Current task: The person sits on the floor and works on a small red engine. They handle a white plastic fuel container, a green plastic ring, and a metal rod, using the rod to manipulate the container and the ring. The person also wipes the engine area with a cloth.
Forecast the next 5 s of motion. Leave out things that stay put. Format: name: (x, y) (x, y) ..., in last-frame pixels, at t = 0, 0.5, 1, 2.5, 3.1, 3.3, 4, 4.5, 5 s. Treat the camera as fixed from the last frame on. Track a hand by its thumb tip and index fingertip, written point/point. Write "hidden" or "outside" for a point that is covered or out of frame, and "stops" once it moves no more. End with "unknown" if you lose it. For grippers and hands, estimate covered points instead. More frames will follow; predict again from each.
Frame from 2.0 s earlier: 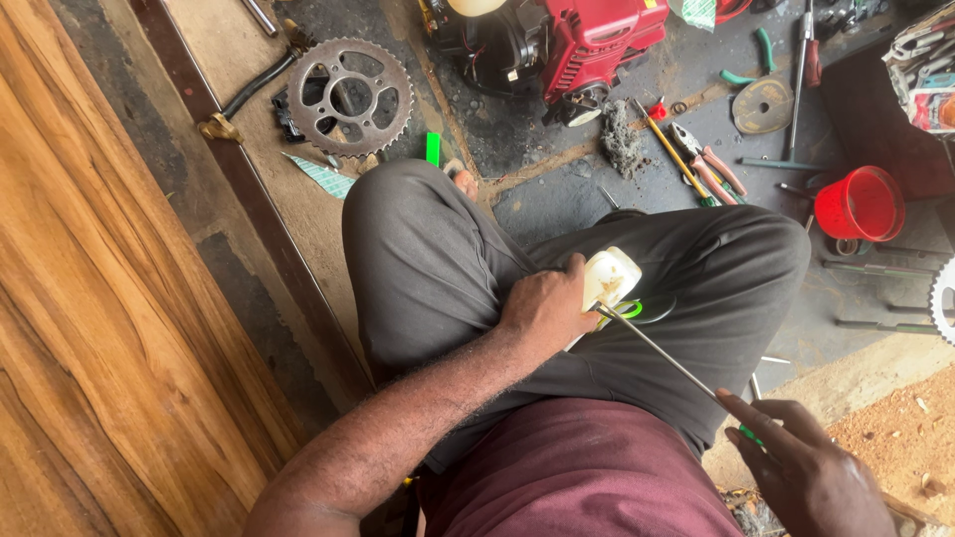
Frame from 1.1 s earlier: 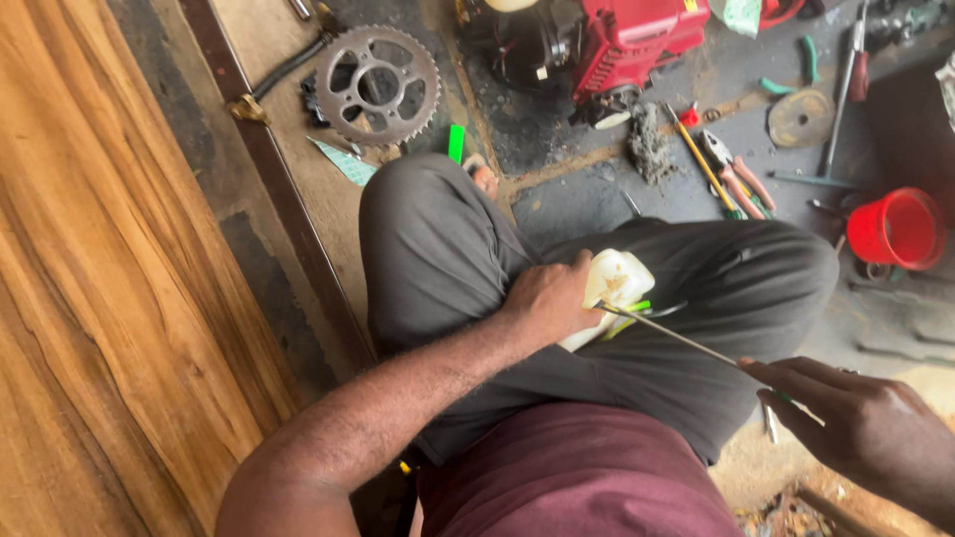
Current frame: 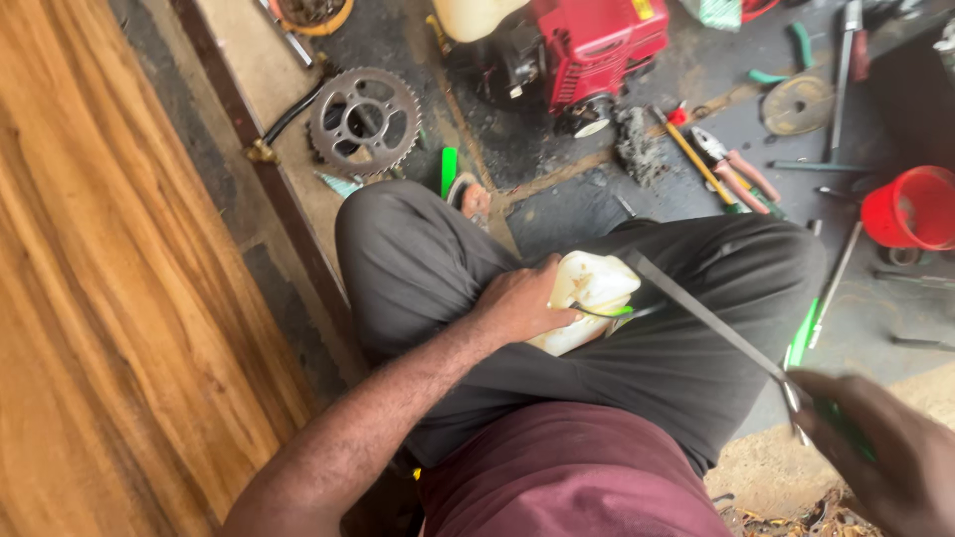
small white fuel tank with green hoses: (585, 300) (579, 305) (573, 304) (566, 297) (562, 297) (562, 294) (565, 281) (561, 280) (559, 271)
long green-handled screwdriver: (739, 343) (604, 252) (584, 245) (585, 234) (589, 240) (593, 227) (694, 328) (651, 313) (623, 312)
left hand: (575, 318)/(553, 265) (565, 312)/(542, 258) (564, 304)/(540, 263) (558, 294)/(530, 240) (558, 296)/(528, 244) (558, 293)/(530, 250) (556, 253)/(539, 228) stops
right hand: (780, 415)/(785, 373) (598, 309)/(600, 246) (575, 307)/(595, 244) (571, 302)/(591, 246) (572, 304)/(591, 247) (570, 303)/(592, 249) (707, 353)/(698, 316) (709, 331)/(684, 297) (663, 344)/(656, 324)

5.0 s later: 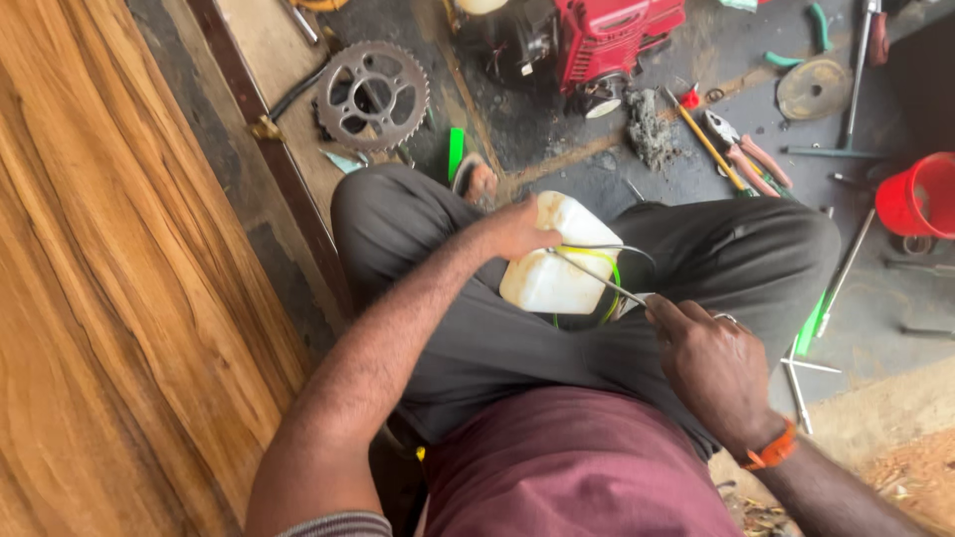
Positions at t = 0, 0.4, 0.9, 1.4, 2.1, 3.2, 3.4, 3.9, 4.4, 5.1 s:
small white fuel tank with green hoses: (561, 258) (559, 265) (561, 272) (560, 276) (558, 274) (566, 274) (563, 283) (553, 264) (552, 172) (416, 19)
long green-handled screwdriver: (615, 286) (847, 184) (831, 262) (818, 324) (818, 324) (818, 324) (818, 324) (818, 324) (818, 324) hidden
left hand: (558, 246)/(535, 212) (546, 254)/(527, 222) (543, 269)/(535, 209) (544, 276)/(521, 219) (547, 262)/(525, 228) (554, 275)/(526, 212) (553, 279)/(547, 237) (560, 241)/(542, 216) (589, 72)/(573, 53) outside
right hand: (661, 326)/(654, 307) (852, 257)/(851, 250) (761, 257)/(781, 228) (567, 277)/(569, 204) (565, 271)/(569, 210) (566, 271)/(573, 214) (566, 281)/(562, 221) (618, 274)/(616, 256) (717, 281)/(688, 298) (721, 214)/(712, 214)

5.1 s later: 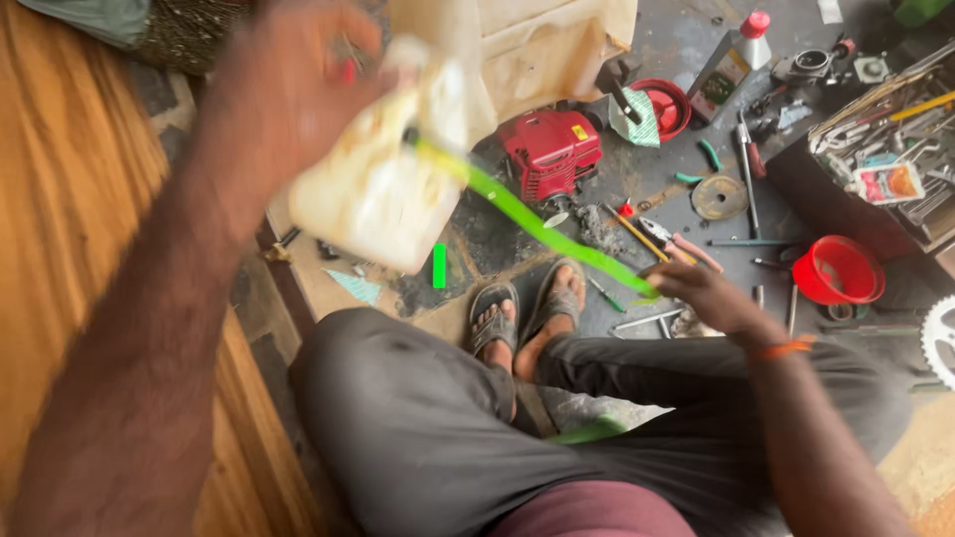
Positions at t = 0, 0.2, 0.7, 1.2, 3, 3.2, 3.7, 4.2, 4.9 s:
small white fuel tank with green hoses: (382, 161) (356, 228) (352, 343) (379, 351) (376, 312) stops
sprayer with red engine and large cream tank: (530, 87) (530, 87) (530, 87) (530, 87) (522, 90) (504, 97) (473, 129) (489, 132) (473, 107)
left hand: (394, 79)/(369, 47) (377, 192)/(357, 158) (359, 334)/(342, 311) (387, 346)/(353, 336) unknown
right hand: (657, 287)/(652, 287) (601, 268)/(597, 258) (537, 206)/(537, 194) (546, 220)/(548, 208) (577, 186)/(538, 193) (582, 187)/(548, 195) (604, 220)/(596, 226) (572, 284)/(582, 275) (570, 280)/(578, 271)

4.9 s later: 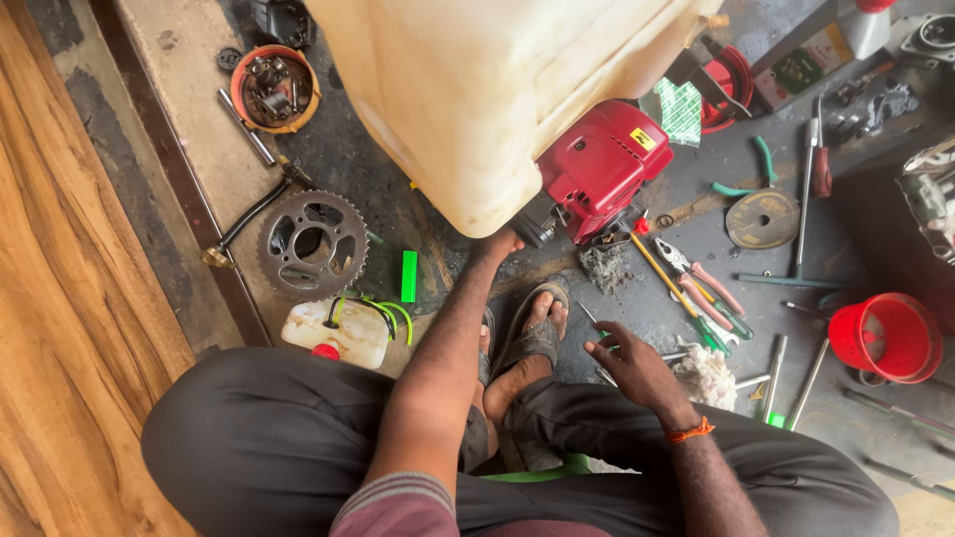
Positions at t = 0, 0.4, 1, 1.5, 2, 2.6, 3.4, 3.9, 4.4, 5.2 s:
sprayer with red engine and large cream tank: (500, 104) (530, 118) stops
white cleaning cloth: (707, 376) (707, 376) (707, 376) (684, 374) (556, 290) (506, 269) (569, 275) (558, 296) (610, 269) (639, 332)
thin black cable: hidden hidden hidden (499, 271) (514, 267) hidden hidden (534, 264) (524, 243) (520, 238)
left hand: (515, 222)/(518, 216) (517, 227)/(515, 224) (477, 282)/(483, 283) (481, 287)/(489, 291) (511, 295)/(512, 300) (524, 308)/(532, 323) (527, 277)/(551, 282) (541, 277)/(557, 295) (588, 279)/(599, 294) (494, 229)/(494, 235)
right hand: (589, 347)/(598, 327) (596, 350)/(605, 327) (614, 358)/(627, 338) (685, 366)/(700, 363) (569, 304)/(567, 282) (522, 265)/(519, 259) (566, 326)/(578, 290) (549, 294)/(550, 309) (604, 301)/(611, 290) (542, 271)/(560, 254)

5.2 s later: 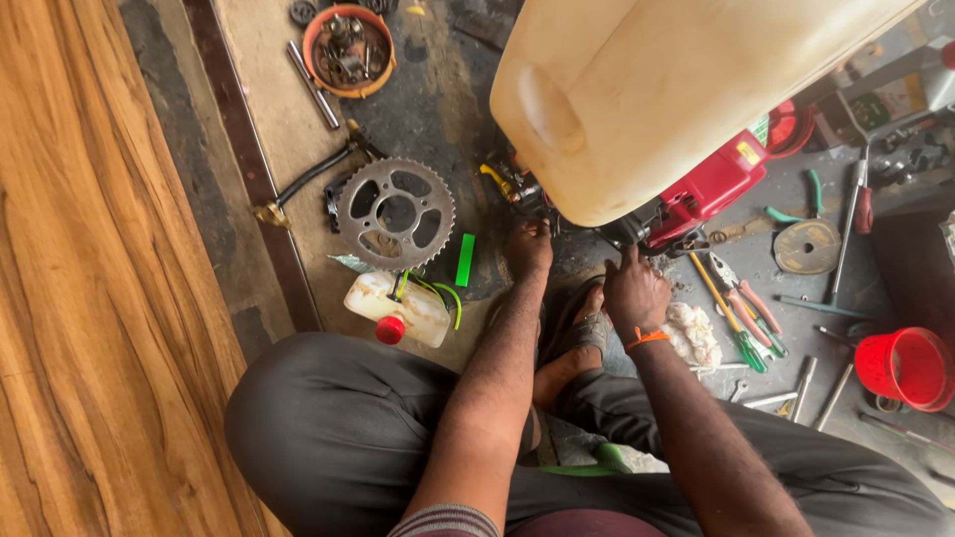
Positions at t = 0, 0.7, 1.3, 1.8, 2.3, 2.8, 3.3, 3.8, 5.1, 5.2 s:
sprayer with red engine and large cream tank: (657, 104) (657, 104) (657, 104) (657, 104) (657, 104) (657, 104) (657, 104) (657, 104) (639, 80) (638, 81)
thin black cable: (575, 233) (563, 265) (572, 264) (596, 248) (585, 252) (590, 238) (600, 244) (611, 251) hidden hidden
left hand: (546, 222)/(543, 229) (553, 213)/(556, 231) (567, 215)/(566, 226) (581, 219)/(580, 229) (567, 219)/(573, 221) (575, 212)/(587, 243) (585, 230)/(595, 230) (561, 215)/(568, 217) (566, 170)/(573, 161) (563, 171)/(572, 162)
right hand: (607, 265)/(625, 251) (558, 298)/(566, 289) (579, 309)/(581, 302) (607, 271)/(615, 275) (590, 277)/(597, 283) (598, 250)/(610, 260) (613, 255)/(614, 252) (609, 282)/(612, 269) (631, 291)/(630, 280) (632, 291)/(631, 281)

